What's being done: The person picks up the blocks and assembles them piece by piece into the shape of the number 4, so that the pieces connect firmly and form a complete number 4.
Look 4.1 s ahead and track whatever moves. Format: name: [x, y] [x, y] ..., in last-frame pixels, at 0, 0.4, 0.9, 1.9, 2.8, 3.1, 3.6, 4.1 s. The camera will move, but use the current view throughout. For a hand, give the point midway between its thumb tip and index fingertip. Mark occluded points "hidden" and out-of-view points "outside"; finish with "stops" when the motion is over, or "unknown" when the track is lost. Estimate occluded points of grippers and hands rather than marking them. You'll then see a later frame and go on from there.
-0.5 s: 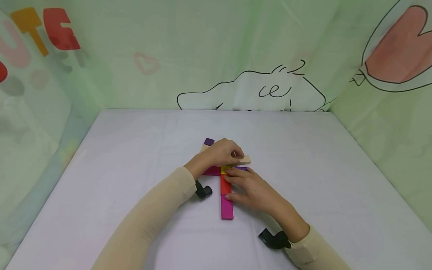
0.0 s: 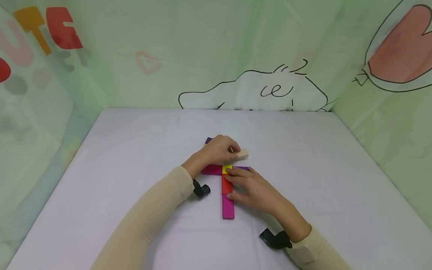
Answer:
natural wood rectangular block: [240, 154] [233, 153] [231, 153] [229, 155] stops
left hand: [248, 154] [242, 150] [241, 149] [246, 146] [241, 152] [240, 153] [240, 151] [240, 145]

